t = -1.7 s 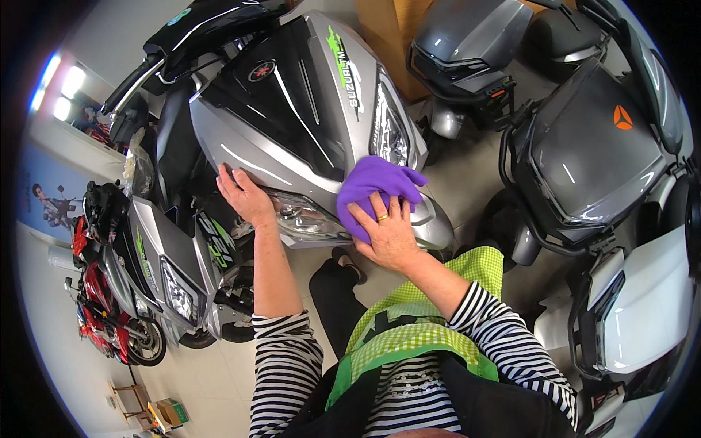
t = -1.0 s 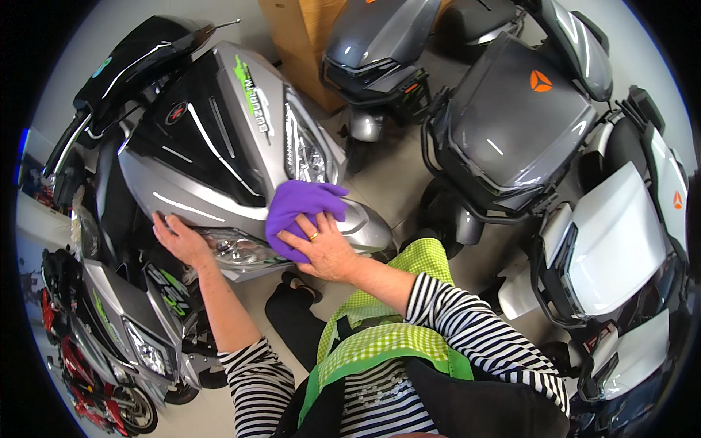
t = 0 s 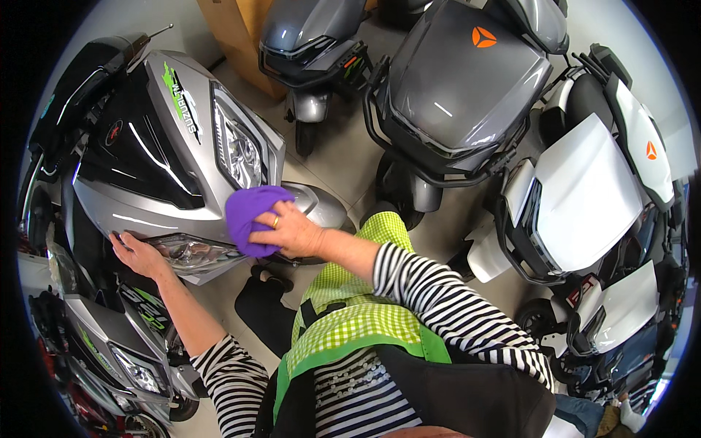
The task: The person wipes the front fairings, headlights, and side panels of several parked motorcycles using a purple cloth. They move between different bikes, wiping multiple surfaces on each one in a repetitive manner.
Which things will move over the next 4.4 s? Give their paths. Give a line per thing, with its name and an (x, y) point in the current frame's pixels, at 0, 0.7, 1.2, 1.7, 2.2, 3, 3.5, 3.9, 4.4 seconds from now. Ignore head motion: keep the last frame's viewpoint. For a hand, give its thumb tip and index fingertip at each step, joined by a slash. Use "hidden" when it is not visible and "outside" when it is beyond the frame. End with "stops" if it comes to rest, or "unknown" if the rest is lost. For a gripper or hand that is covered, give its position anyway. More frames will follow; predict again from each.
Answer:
purple cloth: (256, 218) (476, 28) (426, 29) (408, 120) (510, 43) (410, 102) (499, 32) (479, 97) (440, 96)
left hand: (122, 234)/(110, 234) (118, 242)/(109, 240) (115, 246)/(107, 245) (117, 243)/(109, 241) (115, 245)/(107, 242) (117, 244)/(109, 242) (115, 247)/(107, 244) (116, 244)/(109, 242) (117, 239)/(108, 238)
right hand: (274, 241)/(251, 235) (453, 41)/(459, 19) (410, 48)/(414, 29) (411, 150)/(396, 127) (486, 52)/(499, 31) (404, 137)/(395, 108) (477, 37)/(489, 18) (457, 120)/(462, 92) (439, 129)/(429, 102)

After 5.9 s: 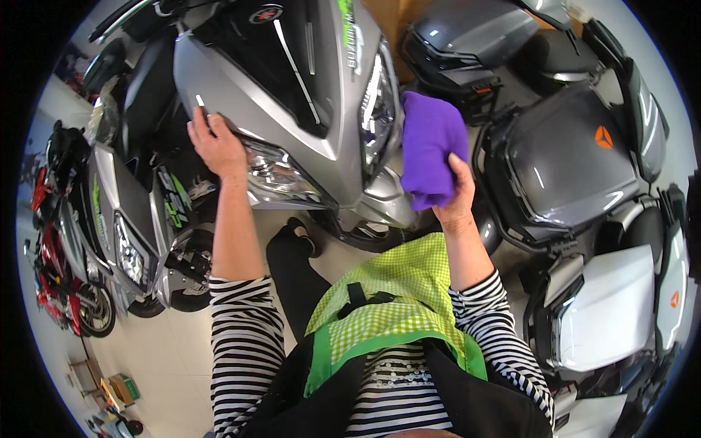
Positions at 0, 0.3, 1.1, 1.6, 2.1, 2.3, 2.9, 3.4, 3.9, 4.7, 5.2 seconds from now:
purple cloth: (433, 148) (339, 123) (366, 3) (381, 107) (246, 21) outside (232, 12) (214, 60) (313, 126) outside (392, 39)
left hand: (213, 116)/(197, 108) (215, 118)/(198, 110) (217, 124)/(200, 116) (220, 121)/(203, 113) (223, 121)/(206, 112) (226, 122)/(208, 113) (233, 118)/(212, 110) (225, 122)/(207, 113) (219, 123)/(205, 113) stops
right hand: (446, 158)/(427, 139) (314, 168)/(306, 136) outside (351, 134)/(353, 104) (226, 55)/(221, 35) (242, 11)/outside (211, 41)/(211, 19) (215, 97)/(203, 81) (318, 180)/(294, 160) outside (390, 26)/(393, 25)

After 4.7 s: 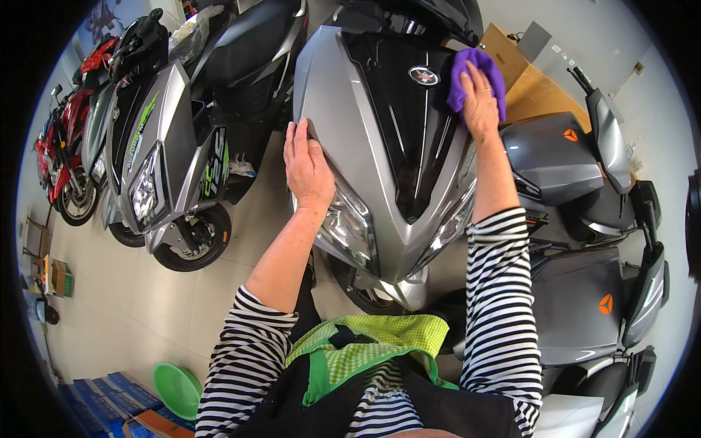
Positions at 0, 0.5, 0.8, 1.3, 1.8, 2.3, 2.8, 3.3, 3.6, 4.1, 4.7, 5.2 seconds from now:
purple cloth: (478, 83) (491, 150) (468, 218) (437, 254) (491, 164) (441, 239) (446, 211) (484, 113) (479, 171) (386, 182) (365, 59) (360, 67)
right hand: (462, 76)/(468, 62) (498, 140)/(496, 135) (477, 209)/(480, 201) (425, 251)/(450, 238) (481, 158)/(493, 145) (415, 248)/(440, 225) (411, 234)/(422, 204) (463, 114)/(471, 94) (460, 176)/(474, 151) (364, 230)/(354, 200) (331, 87)/(331, 57) (328, 96)/(330, 69)

